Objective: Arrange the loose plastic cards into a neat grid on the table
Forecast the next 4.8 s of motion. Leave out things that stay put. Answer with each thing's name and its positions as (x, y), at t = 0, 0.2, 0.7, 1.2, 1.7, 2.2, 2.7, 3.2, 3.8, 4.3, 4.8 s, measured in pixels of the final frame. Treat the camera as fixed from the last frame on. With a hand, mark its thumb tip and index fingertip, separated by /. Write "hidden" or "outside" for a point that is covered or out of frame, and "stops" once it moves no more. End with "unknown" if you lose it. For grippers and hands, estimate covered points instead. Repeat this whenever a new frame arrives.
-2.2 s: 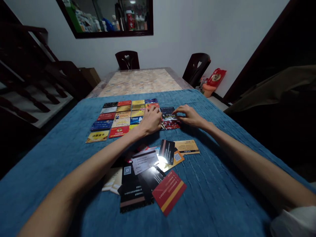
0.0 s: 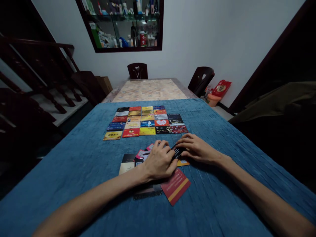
black card with white lettering: (177, 152) (178, 149) (175, 143) (175, 143) (176, 140) (176, 144) (174, 145) (173, 145) (172, 142) (171, 141) (171, 139)
left hand: (177, 159)/(175, 157) (174, 155)/(174, 156) (166, 145)/(170, 146) (164, 144)/(171, 141) (163, 145)/(170, 142) (172, 147)/(175, 143) (168, 150)/(173, 149) (164, 149)/(169, 149) (163, 143)/(167, 142) (161, 141)/(165, 138) (160, 140)/(165, 135)
right hand: (180, 155)/(173, 149) (181, 149)/(175, 147) (183, 143)/(177, 141) (184, 144)/(176, 138) (185, 139)/(183, 137) (184, 141)/(178, 142) (178, 145)/(173, 143) (180, 144)/(177, 144) (179, 143)/(174, 138) (179, 143)/(174, 136) (179, 143)/(175, 133)

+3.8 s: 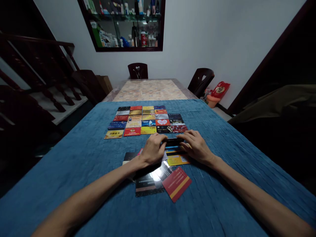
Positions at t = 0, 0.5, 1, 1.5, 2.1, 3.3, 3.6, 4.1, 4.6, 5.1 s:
black card with white lettering: (173, 141) (172, 140) (172, 138) (172, 138) (163, 141) (123, 108) stops
left hand: (164, 142)/(168, 141) (162, 140)/(167, 137) (162, 139)/(167, 134) (162, 140)/(167, 135) (154, 146)/(160, 134) (118, 112)/(122, 106) (119, 111)/(121, 106) (119, 112)/(122, 110) (120, 112)/(123, 111) (118, 110)/(121, 108)
right hand: (181, 142)/(175, 137) (180, 142)/(175, 135) (180, 142)/(176, 132) (180, 142)/(177, 132) (171, 147)/(167, 134) (131, 112)/(127, 106) stops

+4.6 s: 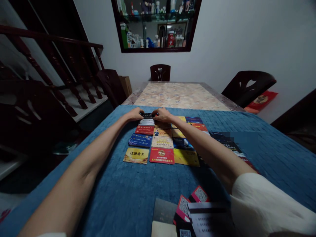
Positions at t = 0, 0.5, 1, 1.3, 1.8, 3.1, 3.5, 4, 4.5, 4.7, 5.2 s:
pale lavender card: (210, 221) (210, 221) (210, 221) (210, 221) (210, 221) (202, 219) (204, 215) (195, 199) (186, 183) (187, 182) (180, 177)
left hand: (142, 119)/(145, 116) (140, 116)/(144, 112) (146, 123)/(152, 123) (154, 138)/(161, 138) (167, 176)/(175, 178) (198, 235)/(198, 215) (198, 228)/(195, 218) (182, 200)/(186, 197) (172, 187)/(179, 187) (172, 189)/(180, 191) (173, 189)/(176, 183)
right hand: (154, 118)/(152, 115) (155, 117)/(152, 114) (160, 122)/(158, 123) (169, 136)/(167, 139) (199, 180)/(194, 182) outside/(207, 218) (222, 235)/(206, 211) (212, 204)/(208, 205) (205, 187)/(204, 188) (198, 183)/(194, 181) (186, 184)/(178, 177)

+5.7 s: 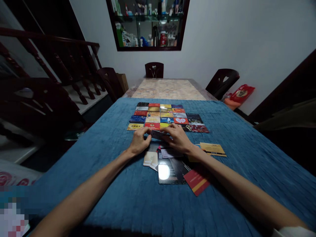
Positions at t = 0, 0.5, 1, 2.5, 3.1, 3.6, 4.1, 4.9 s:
pale lavender card: (158, 134) (157, 134) (157, 134) (155, 133) (153, 126) (145, 115) (142, 108) (141, 107)
left hand: (149, 135)/(152, 135) (148, 136)/(152, 128) (149, 137)/(153, 129) (150, 139)/(154, 127) (146, 132)/(151, 122) (139, 119)/(143, 112) (138, 112)/(139, 107) (138, 111)/(140, 110)
right hand: (163, 136)/(159, 132) (165, 135)/(161, 131) (165, 135)/(160, 130) (164, 138)/(161, 128) (162, 133)/(158, 123) (152, 120)/(150, 113) (147, 112)/(146, 108) (147, 110)/(147, 110)

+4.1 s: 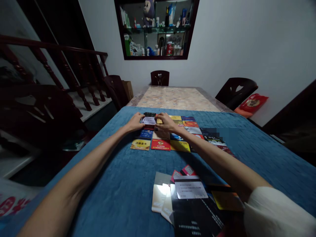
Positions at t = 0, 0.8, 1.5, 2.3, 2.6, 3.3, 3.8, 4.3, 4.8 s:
black and gold card with cream back: (161, 197) (161, 197) (161, 197) (161, 197) (161, 197) (162, 197) (159, 191) (152, 176) (153, 170)
left hand: (144, 125)/(146, 119) (144, 123)/(146, 121) (145, 122)/(146, 120) (144, 126)/(145, 126) (150, 143)/(153, 144) (163, 223)/(170, 191) (155, 205)/(162, 188) (146, 183)/(149, 176) (145, 175)/(146, 173)
right hand: (155, 125)/(154, 120) (154, 122)/(154, 121) (155, 122)/(154, 122) (159, 127)/(156, 125) (164, 139)/(160, 137) (166, 165)/(161, 163) (164, 171)/(159, 170) (158, 190)/(159, 177) (162, 174)/(157, 172)

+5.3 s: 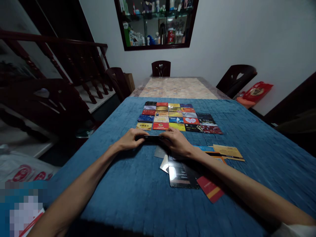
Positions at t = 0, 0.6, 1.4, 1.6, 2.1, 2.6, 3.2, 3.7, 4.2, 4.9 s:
black and gold card with cream back: (153, 138) (153, 139) (152, 137) (152, 137) (155, 134) (170, 133) (192, 125) stops
left hand: (144, 139)/(149, 138) (145, 138)/(150, 136) (144, 136)/(148, 135) (145, 136)/(148, 135) (147, 134)/(150, 130) (161, 138)/(166, 126) (183, 130)/(188, 120) (186, 129)/(188, 124) (187, 130)/(187, 126) (187, 130)/(188, 126)
right hand: (162, 140)/(157, 137) (162, 140)/(156, 134) (161, 143)/(155, 133) (160, 142)/(156, 132) (165, 135)/(158, 127) (180, 137)/(174, 125) (202, 131)/(195, 119) (201, 130)/(197, 125) (200, 131)/(196, 127) (200, 131)/(196, 127)

